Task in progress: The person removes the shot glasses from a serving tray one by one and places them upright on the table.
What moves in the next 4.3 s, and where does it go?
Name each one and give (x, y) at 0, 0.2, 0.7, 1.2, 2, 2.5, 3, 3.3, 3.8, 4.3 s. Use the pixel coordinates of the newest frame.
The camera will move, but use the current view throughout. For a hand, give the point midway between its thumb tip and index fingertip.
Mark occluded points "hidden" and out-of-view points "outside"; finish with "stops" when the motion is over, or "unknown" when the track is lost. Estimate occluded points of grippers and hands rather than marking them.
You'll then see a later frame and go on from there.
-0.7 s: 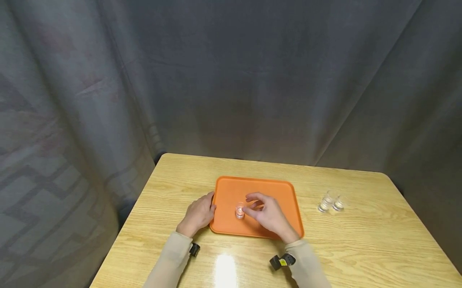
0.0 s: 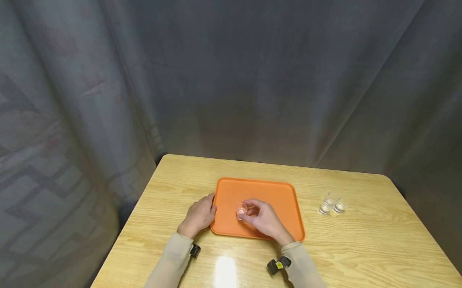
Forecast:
clear shot glass: (241, 212) (242, 212) (241, 212) (242, 212) (264, 206) (284, 204) (308, 206) (320, 209) (336, 216) (345, 218)
right hand: (241, 213) (242, 214) (241, 214) (242, 214) (265, 206) (286, 204) (313, 206) (326, 209) (345, 217) (355, 217)

